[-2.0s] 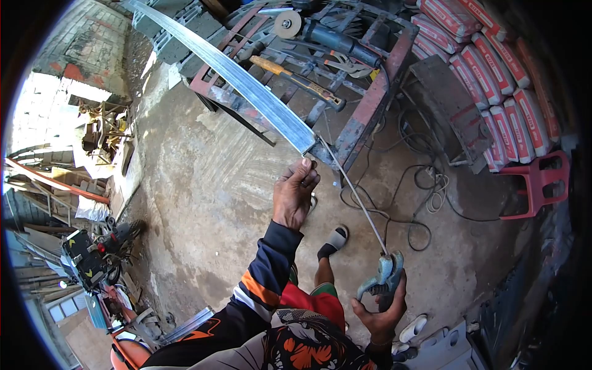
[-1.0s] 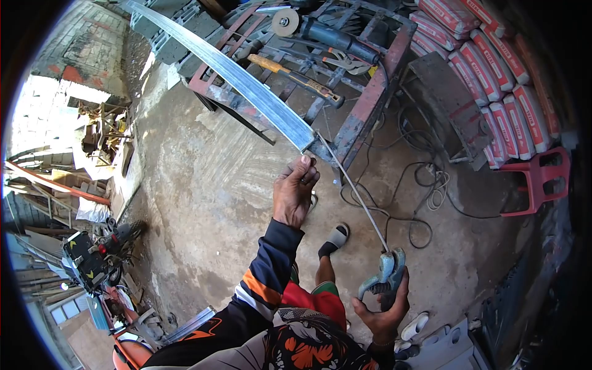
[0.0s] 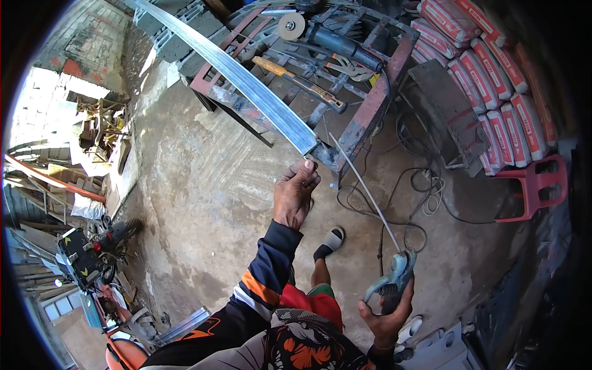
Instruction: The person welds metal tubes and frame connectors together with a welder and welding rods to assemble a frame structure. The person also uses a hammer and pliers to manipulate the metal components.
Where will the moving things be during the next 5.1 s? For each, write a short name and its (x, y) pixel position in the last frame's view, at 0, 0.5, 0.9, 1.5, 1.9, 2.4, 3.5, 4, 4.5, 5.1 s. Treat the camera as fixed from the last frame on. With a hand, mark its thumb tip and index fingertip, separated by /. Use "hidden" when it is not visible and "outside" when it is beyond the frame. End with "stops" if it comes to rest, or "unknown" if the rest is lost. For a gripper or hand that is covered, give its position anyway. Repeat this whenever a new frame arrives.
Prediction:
teal electrode holder with welding rod: (397, 277) (395, 276) (393, 277) (395, 273) (423, 260) (425, 24) (405, 39) stops
small bent metal connector: (313, 154) (312, 154) (312, 154) (313, 153) (324, 162) (273, 165) (266, 126) (344, 91) (381, 130) (208, 122)
groove-joint pliers: (342, 67) (342, 67) (342, 67) (342, 67) (342, 67) (342, 67) (342, 67) (342, 67) (342, 67) (393, 65)
left hand: (307, 164)/(309, 163) (306, 163)/(309, 163) (306, 163)/(310, 163) (307, 163)/(311, 165) (312, 175)/(314, 173) (261, 181)/(265, 181) (256, 135)/(263, 138) (343, 102)/(340, 101) (356, 135)/(359, 141) (195, 137)/(204, 140)
right hand: (360, 306)/(410, 271) (358, 304)/(407, 270) (357, 305)/(404, 270) (358, 302)/(405, 267) (392, 274)/(429, 250) (420, 38)/(429, 37) (321, 106)/(325, 107) (397, 224)/(399, 220) (402, 224)/(401, 222) (313, 65)/(316, 56)

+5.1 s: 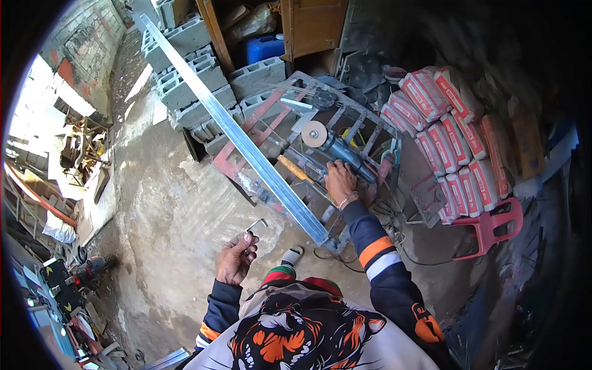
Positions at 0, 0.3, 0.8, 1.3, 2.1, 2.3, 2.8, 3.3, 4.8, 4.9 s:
small bent metal connector: (257, 223) (257, 217) (285, 196) (339, 242) (412, 302) (416, 301) (400, 284) (399, 290) (327, 249) (320, 248)
groove-joint pliers: (387, 193) (413, 205) (461, 229) (404, 320) (383, 333) (399, 338) (393, 317) (379, 318) (319, 280) (314, 279)
left hand: (248, 235)/(252, 236) (247, 230)/(250, 228) (274, 210)/(277, 204) (366, 269)/(368, 266) (404, 313)/(401, 309) (408, 312)/(406, 308) (389, 298)/(391, 294) (386, 305)/(387, 302) (322, 310)/(313, 301) (321, 309)/(311, 300)
right hand: (327, 174)/(330, 166) (333, 170)/(335, 161) (459, 273)/(462, 265) (410, 343)/(413, 342) (374, 353)/(400, 330) (379, 352)/(395, 327) (381, 347)/(382, 327) (373, 350)/(370, 328) (366, 281)/(361, 266) (389, 226)/(399, 213)

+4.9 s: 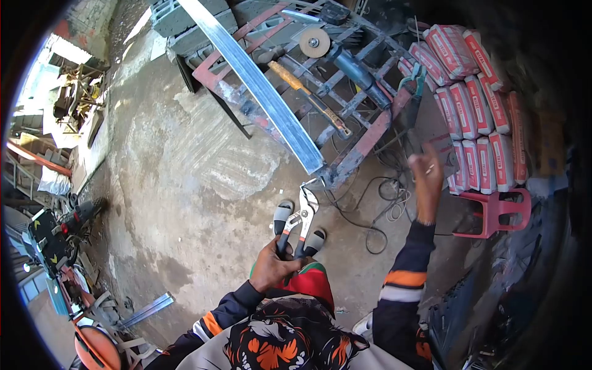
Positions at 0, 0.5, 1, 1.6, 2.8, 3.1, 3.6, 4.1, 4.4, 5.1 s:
teal electrode holder with welding rod: (416, 83) (417, 83) (424, 78) (453, 173) (396, 274) (395, 276) (392, 276) (397, 277) (405, 284) (409, 281)
small bent metal connector: (312, 180) (315, 174) (315, 171) stops
groove-joint pliers: (301, 220) (309, 213) (310, 209) (309, 207) stops
left hand: (303, 262)/(292, 247) (322, 246)/(302, 245) (323, 242)/(303, 241) (322, 240)/(303, 238) stops
right hand: (405, 163)/(417, 152) (409, 90)/(417, 91) (416, 81)/(423, 84) (454, 178)/(444, 164) (393, 284)/(401, 262) (392, 286)/(400, 264) (389, 286)/(399, 263) (397, 291)/(410, 268) (407, 297)/(414, 273) (415, 296)/(424, 267)

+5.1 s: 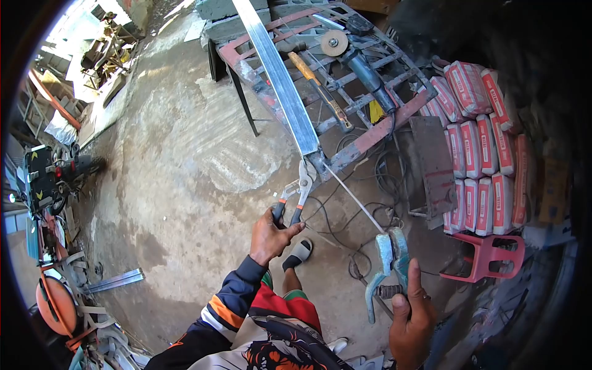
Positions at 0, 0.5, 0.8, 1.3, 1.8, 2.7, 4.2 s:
teal electrode holder with welding rod: (392, 268) (405, 258) (410, 253) (405, 245) (393, 263) (380, 265) (376, 275)
right hand: (396, 298)/(410, 263) (413, 287)/(425, 248) (413, 283)/(427, 239) (418, 274)/(425, 235) (398, 289)/(413, 254) (384, 290)/(399, 260) (374, 293)/(390, 272)

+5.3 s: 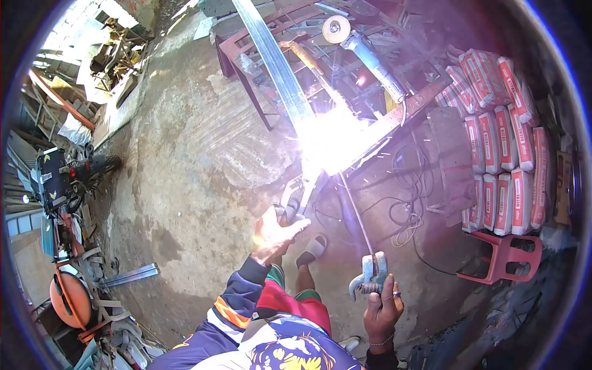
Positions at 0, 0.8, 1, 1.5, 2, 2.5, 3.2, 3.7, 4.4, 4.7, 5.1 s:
teal electrode holder with welding rod: (373, 277) (374, 278) (374, 277) (372, 274) (371, 274) (397, 279) (437, 247) (475, 91) (442, 81) stops
groove-joint pliers: (298, 192) (302, 186) (302, 186) (302, 185) (301, 186) (301, 186) (298, 188) (291, 207) (196, 93) outside outside
left hand: (308, 222)/(288, 223) (307, 222)/(288, 217) (308, 223)/(288, 217) (307, 222)/(288, 216) (307, 222)/(289, 220) (307, 222)/(287, 218) (299, 224)/(285, 220) (275, 234)/(274, 227) (171, 128)/(178, 132) (214, 2)/(226, 5) outside
right hand: (371, 294)/(387, 273) (370, 295)/(387, 276) (369, 294)/(386, 275) (368, 291)/(385, 272) (368, 291)/(384, 271) (392, 290)/(415, 271) (439, 252)/(436, 242) (469, 106)/(464, 106) (440, 91)/(447, 94) (445, 94)/(453, 103) (353, 65)/(366, 54)

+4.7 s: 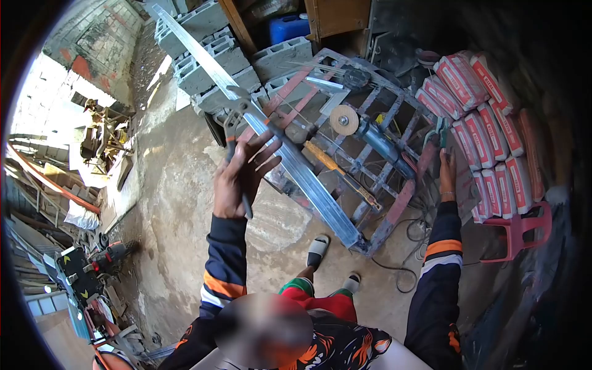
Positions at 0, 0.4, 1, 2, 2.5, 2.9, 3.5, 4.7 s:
groove-joint pliers: (240, 129) (284, 97) (295, 101) (303, 111) stops
hammer with orange handle: (337, 168) (337, 168) (331, 163) (398, 251) (353, 309) (348, 304) (334, 291) (328, 283)
long galvanized metal tube: (265, 131) (265, 131) (265, 131) (291, 151) (290, 160) (283, 159) (282, 164) (277, 160)
left hand: (239, 148)/(251, 145) (283, 94)/(292, 89) (298, 106)/(296, 110) (310, 194)/(330, 157) (304, 204)/(320, 184) (303, 207)/(318, 182) (303, 214)/(315, 191) (306, 213)/(315, 189)
right hand: (442, 149)/(449, 148) (375, 174)/(383, 158) (340, 178)/(342, 166) (392, 281)/(401, 274) (348, 322)/(337, 322) (341, 313)/(331, 312) (329, 298)/(318, 298) (322, 286)/(311, 286)

